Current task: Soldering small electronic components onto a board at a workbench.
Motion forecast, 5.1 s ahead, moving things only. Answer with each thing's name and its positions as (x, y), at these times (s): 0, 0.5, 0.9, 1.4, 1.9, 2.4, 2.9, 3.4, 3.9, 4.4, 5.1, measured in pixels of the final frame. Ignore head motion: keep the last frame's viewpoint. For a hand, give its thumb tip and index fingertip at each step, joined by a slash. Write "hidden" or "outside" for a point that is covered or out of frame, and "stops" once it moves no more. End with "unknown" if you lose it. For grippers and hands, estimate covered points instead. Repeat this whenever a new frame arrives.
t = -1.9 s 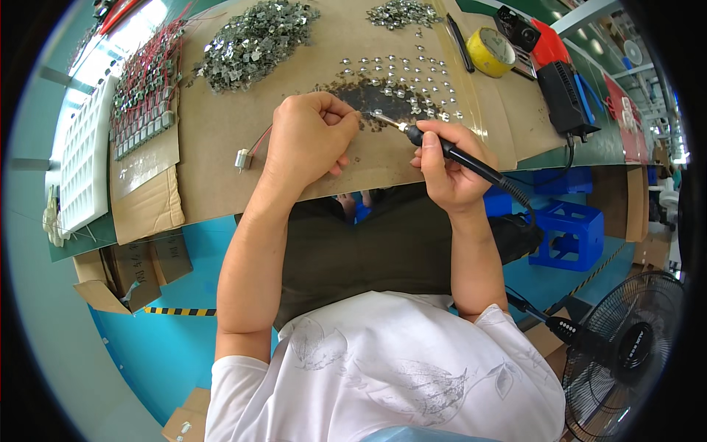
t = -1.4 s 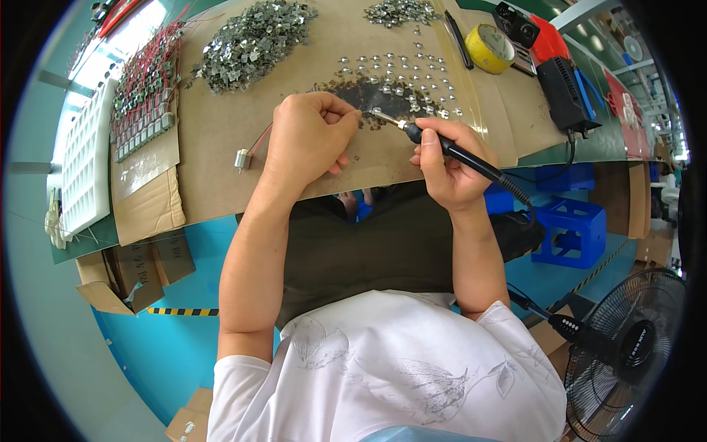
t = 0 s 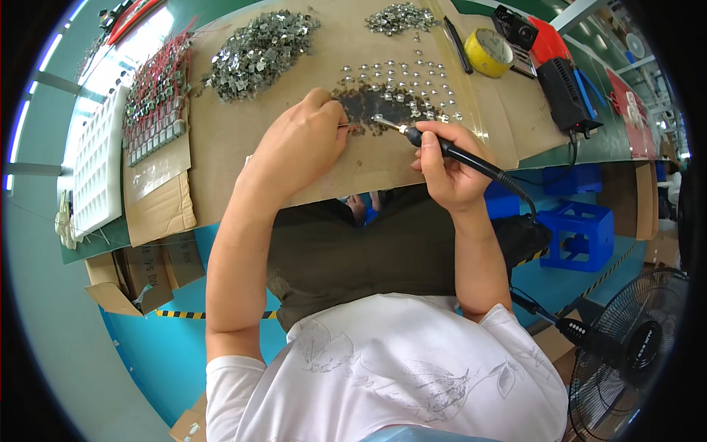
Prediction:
black soldering iron: (447, 149) (448, 150) (447, 149) (447, 147) (444, 149) (453, 144) (505, 94) (354, 36) (351, 33) (338, 39) (433, 68)
small motor with red wires and circuit board: (247, 161) (255, 164) (254, 164) (254, 162) (255, 164) (256, 162) (267, 161) (275, 155) (279, 152) (269, 155) (259, 160)
left hand: (341, 128)/(337, 123) (352, 121)/(346, 116) (354, 122)/(351, 118) (355, 119)/(352, 117) (356, 119)/(355, 118) (358, 117)/(356, 115) (364, 127)/(361, 126) (369, 122)/(366, 120) (371, 129)/(369, 121) (362, 128)/(362, 123) (350, 127)/(345, 110)
right hand: (427, 134)/(423, 125) (427, 134)/(423, 126) (423, 136)/(423, 128) (423, 134)/(423, 126) (424, 135)/(422, 127) (433, 133)/(430, 126) (494, 77)/(497, 57) (330, 44)/(323, 24) (328, 47)/(322, 25) (325, 41)/(312, 25) (392, 69)/(395, 39)

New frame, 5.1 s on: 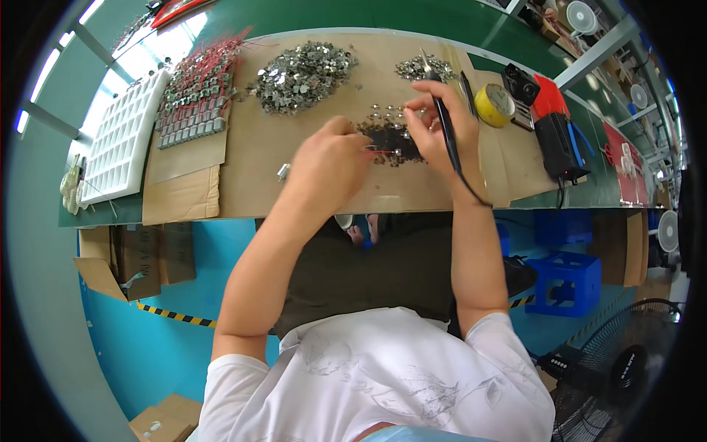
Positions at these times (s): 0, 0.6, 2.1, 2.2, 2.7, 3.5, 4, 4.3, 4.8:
black soldering iron: (443, 115) (429, 151) (403, 156) (405, 167) (390, 158) (393, 152) (431, 162) (438, 185) (432, 183)
small motor with red wires and circuit board: (285, 171) (223, 104) hidden hidden hidden hidden hidden hidden hidden
thin solder wire: hidden hidden hidden hidden hidden (310, 167) (360, 119) (359, 143) (363, 149)
left hand: (367, 157)/(365, 142) (212, 122)/(212, 126) (163, 147)/(161, 148) (162, 147)/(162, 147) (124, 124)/(119, 117) (329, 166)/(317, 167) (358, 117)/(353, 118) (344, 142)/(340, 143) (348, 148)/(343, 149)
right hand: (409, 112)/(415, 87) (404, 150)/(407, 130) (385, 161)/(379, 142) (385, 158)/(378, 141) (379, 157)/(371, 137) (378, 153)/(371, 134) (412, 156)/(415, 133) (419, 173)/(420, 161) (415, 172)/(415, 163)

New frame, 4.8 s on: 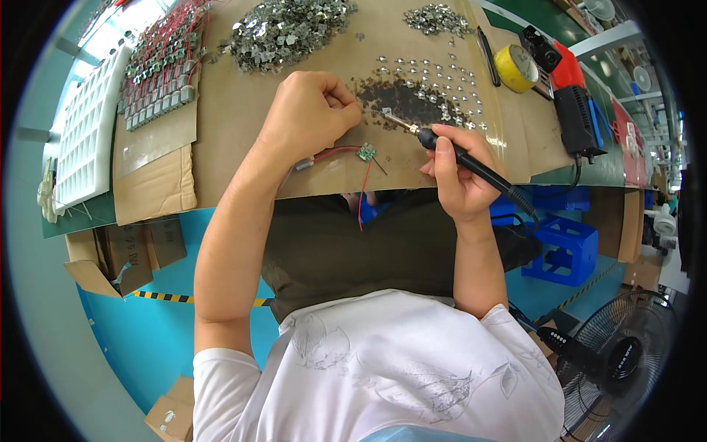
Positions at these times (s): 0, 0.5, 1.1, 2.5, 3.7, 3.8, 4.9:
black soldering iron: (456, 155) (457, 154) (456, 154) (400, 134) (466, 155) (464, 156) (458, 150)
small motor with red wires and circuit board: (344, 149) (344, 149) (344, 149) (327, 133) (314, 149) stops
left hand: (352, 107)/(345, 109) (355, 110)/(347, 112) (361, 111)/(351, 113) (340, 109)/(350, 86) (361, 103)/(352, 94) (361, 104)/(352, 95) (364, 109)/(354, 101)
right hand: (436, 140)/(438, 130) (436, 139)/(437, 129) (434, 139)/(438, 128) (373, 137)/(387, 111) (443, 145)/(446, 129) (443, 145)/(445, 129) (437, 139)/(438, 127)

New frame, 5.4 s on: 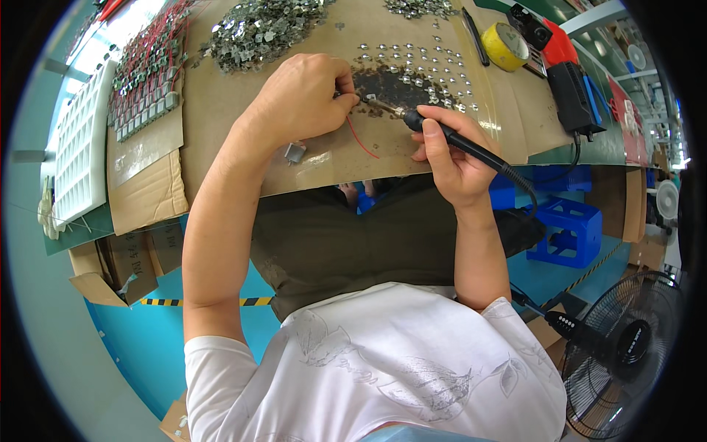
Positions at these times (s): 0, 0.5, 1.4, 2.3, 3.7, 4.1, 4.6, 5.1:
black soldering iron: (447, 135) (453, 96) (421, 107) (417, 109) (482, 122) (472, 139) stops
small motor with red wires and circuit board: (298, 148) (299, 148) (299, 148) (299, 131) (297, 119) stops
left hand: (348, 98)/(339, 92) (348, 99)/(340, 92) (348, 100)/(341, 92) (334, 88)/(323, 79) (377, 108)/(370, 112) stops
right hand: (422, 125)/(422, 112) (426, 82)/(424, 60) (410, 101)/(396, 78) (407, 102)/(396, 79) (461, 118)/(465, 91) (453, 122)/(449, 116) stops

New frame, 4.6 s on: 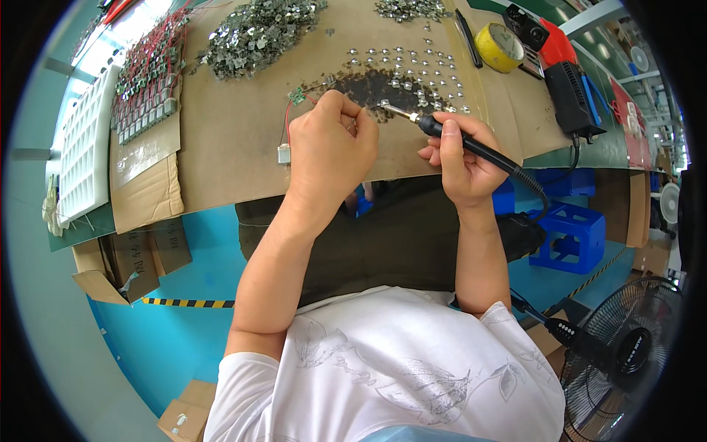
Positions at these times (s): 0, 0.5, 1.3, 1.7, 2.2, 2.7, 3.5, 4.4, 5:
small motor with red wires and circuit board: (287, 124) (287, 124) (287, 124) (287, 124) (287, 124) (292, 97) (356, 99) (370, 104) (369, 104)
left hand: (365, 115)/(357, 120) (365, 112)/(358, 120) (365, 113)/(358, 122) (367, 109)/(359, 117) (336, 104)/(341, 94) (335, 120)/(333, 116) (347, 102)/(343, 97) (359, 104)/(353, 102) (360, 103)/(355, 104)

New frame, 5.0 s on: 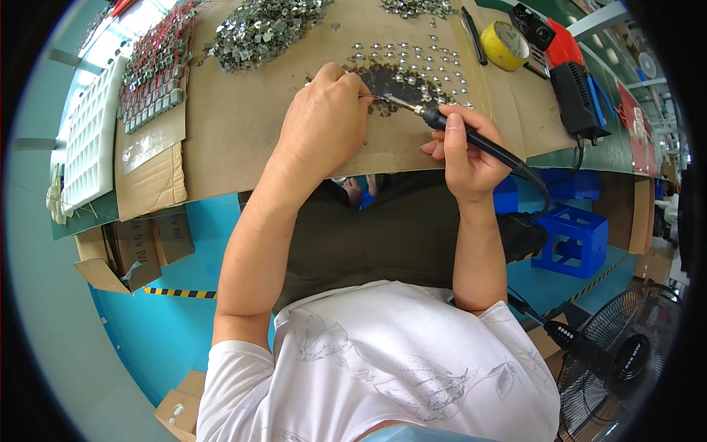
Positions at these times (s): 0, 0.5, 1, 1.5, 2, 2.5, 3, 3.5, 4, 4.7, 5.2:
black soldering iron: (464, 133) (467, 133) (521, 100) (425, 11) (333, 10) (378, 0) (358, 20) (453, 86) (453, 91) (439, 97) (440, 100)
small motor with red wires and circuit board: (373, 98) (373, 98) (331, 177) (310, 108) (312, 107) (312, 112) (312, 94) (334, 95) (303, 106) (69, 118) (71, 124)
left hand: (364, 97)/(359, 98) (363, 98)/(360, 98) (363, 100)/(359, 100) (372, 104)/(365, 101) (365, 112)/(365, 101) (368, 110)/(365, 99) (371, 103)/(365, 100) (340, 103)/(320, 87) (279, 114)/(268, 117) (68, 127)/(67, 131) (69, 120)/(72, 131)
right hand: (445, 117)/(442, 110) (448, 117)/(445, 109) (508, 79)/(516, 62) (397, 2)/outside (313, 21)/(305, 2) (351, 3)/outside (347, 22)/(336, 8) (411, 76)/(420, 59) (417, 81)/(425, 67) (413, 91)/(414, 79) (415, 94)/(415, 81)

